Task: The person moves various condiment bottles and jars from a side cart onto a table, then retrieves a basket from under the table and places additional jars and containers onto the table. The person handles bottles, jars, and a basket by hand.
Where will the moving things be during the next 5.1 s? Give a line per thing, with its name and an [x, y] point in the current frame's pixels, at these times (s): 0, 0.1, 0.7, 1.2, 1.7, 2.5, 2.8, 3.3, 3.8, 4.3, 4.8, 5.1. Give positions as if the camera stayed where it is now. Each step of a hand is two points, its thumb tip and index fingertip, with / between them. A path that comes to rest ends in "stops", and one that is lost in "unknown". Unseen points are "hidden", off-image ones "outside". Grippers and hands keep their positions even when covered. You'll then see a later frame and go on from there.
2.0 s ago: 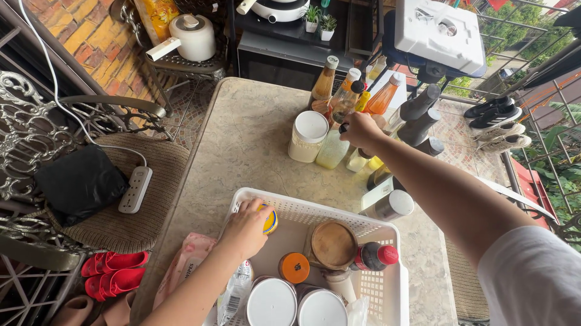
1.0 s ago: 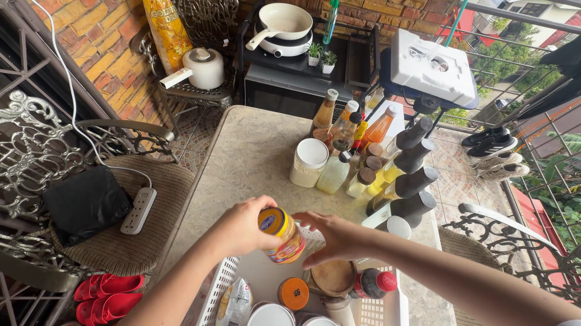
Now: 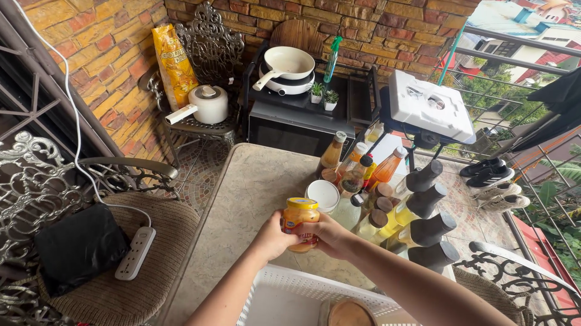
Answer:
yellow-lidded cheese spread jar: [300, 225] [296, 223] [321, 177] [326, 184] [341, 186] stops
dark cola bottle with red cap: outside outside outside outside outside [423, 297] [399, 243] [380, 237] [381, 230] [394, 237] stops
square glass jar with wooden lid: [350, 315] [350, 315] [350, 315] [350, 315] [350, 315] [350, 315] [350, 315] [350, 315] [350, 315] outside outside [362, 322]
left hand: [303, 237]/[291, 212] [297, 235]/[286, 209] [321, 197]/[315, 172] [317, 197]/[307, 168] [310, 260]/[307, 232] [427, 325]/[427, 279] [400, 266]/[393, 215] [367, 282]/[363, 229] [346, 266]/[349, 229] outside/[325, 301] [337, 320]/[330, 308] [347, 306]/[341, 295]
right hand: [296, 230]/[291, 217] [291, 229]/[290, 213] [317, 198]/[330, 172] [331, 202]/[344, 171] [399, 314]/[385, 287] [457, 303]/[448, 284] [413, 247]/[413, 232] [386, 232]/[385, 221] [386, 228]/[386, 208] outside/[368, 307] outside/[349, 296] outside/[360, 279]

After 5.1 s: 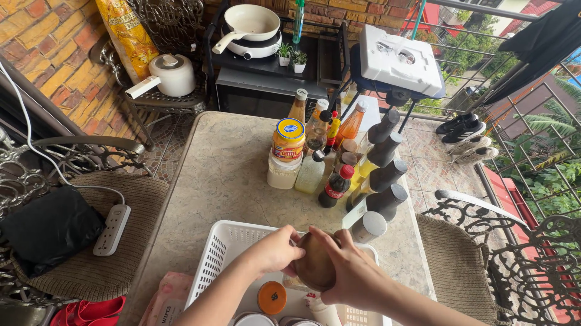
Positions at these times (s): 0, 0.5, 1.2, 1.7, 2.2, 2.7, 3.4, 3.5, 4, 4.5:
square glass jar with wooden lid: [315, 263] [301, 189] [285, 198] [270, 185] [270, 193] stops
small jar with orange lid: [271, 298] [271, 298] [271, 298] [271, 298] [271, 298] [287, 263] [312, 193] [312, 195] [313, 199] [318, 206]
left hand: [303, 251]/[300, 243] [289, 180]/[289, 175] [272, 193]/[277, 186] [249, 182]/[253, 170] [258, 272]/[267, 250] [288, 270]/[287, 238] [300, 223]/[288, 191] [298, 229]/[287, 201] [294, 246]/[291, 228] [280, 247]/[279, 224]
right hand: [328, 300]/[310, 224] [313, 223]/[298, 159] [291, 221]/[290, 173] [275, 206]/[279, 163] [296, 318]/[269, 288] [295, 280]/[279, 250] [310, 201]/[321, 179] [310, 203]/[321, 185] [308, 204]/[324, 187] [337, 280]/[326, 262]

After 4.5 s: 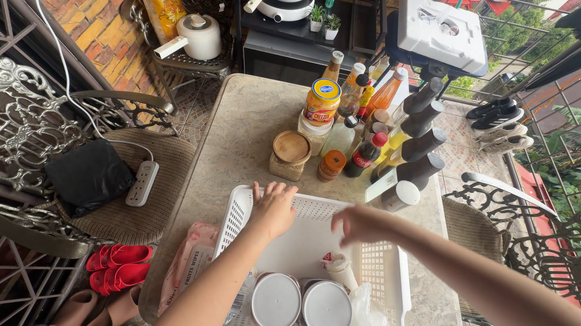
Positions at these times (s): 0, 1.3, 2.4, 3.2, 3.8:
small white packet with red print: [340, 271] [356, 199] [362, 193] stops
translucent plastic bag with dark contents: [365, 306] [365, 306] hidden [387, 221] [390, 237]
left hand: [293, 210]/[294, 190] [336, 189]/[334, 176] outside/[344, 298] [366, 239]/[371, 233] [388, 224]/[396, 212]
right hand: [345, 245]/[336, 228] [350, 199]/[359, 192] outside/[351, 295] [420, 213]/[411, 179] [378, 262]/[379, 215]

